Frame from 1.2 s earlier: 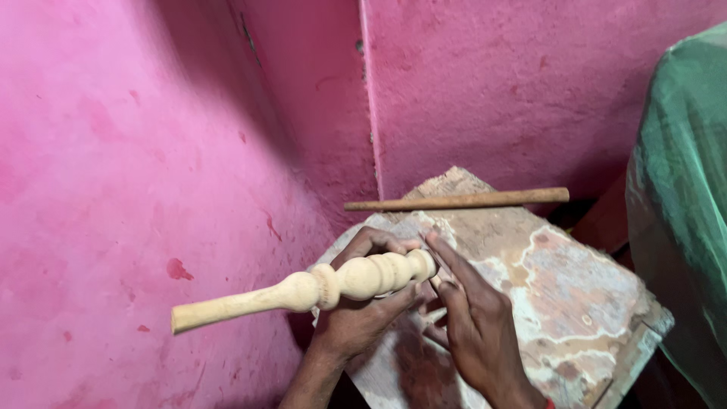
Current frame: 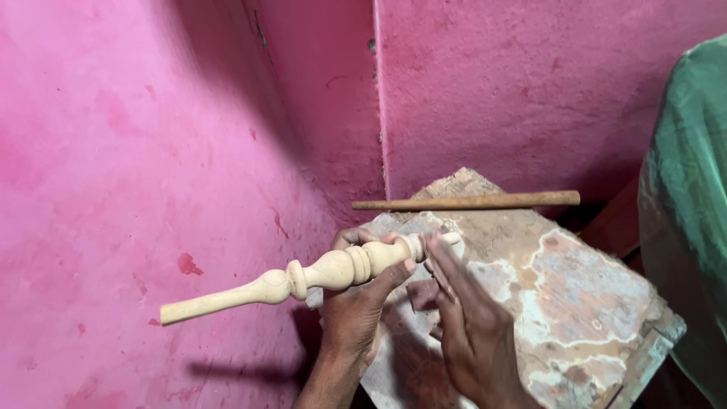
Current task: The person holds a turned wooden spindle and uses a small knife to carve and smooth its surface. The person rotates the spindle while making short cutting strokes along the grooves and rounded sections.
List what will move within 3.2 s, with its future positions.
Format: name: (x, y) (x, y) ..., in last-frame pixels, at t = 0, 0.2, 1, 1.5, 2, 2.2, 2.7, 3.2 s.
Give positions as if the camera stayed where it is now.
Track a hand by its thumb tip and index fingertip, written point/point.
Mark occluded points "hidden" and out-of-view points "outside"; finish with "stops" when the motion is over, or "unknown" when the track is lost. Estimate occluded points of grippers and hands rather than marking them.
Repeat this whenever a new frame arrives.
turned wooden spindle: (324, 273) (327, 272) (331, 274) (318, 272) (309, 275) (312, 278) (320, 281) (341, 277)
narrow strip of sandpaper: (427, 289) (429, 283) (421, 290) (422, 281) (413, 288) (412, 286) (434, 278) (449, 296)
left hand: (408, 262)/(375, 239) (409, 268)/(377, 243) (413, 267)/(381, 246) (399, 261)/(366, 244) (383, 254)/(358, 242) (387, 253)/(358, 243) (391, 253)/(368, 244) (407, 265)/(402, 252)
right hand: (449, 282)/(436, 227) (451, 286)/(442, 231) (448, 274)/(432, 227) (440, 280)/(423, 225) (430, 276)/(417, 225) (433, 270)/(424, 223) (450, 239)/(450, 204) (469, 258)/(449, 253)

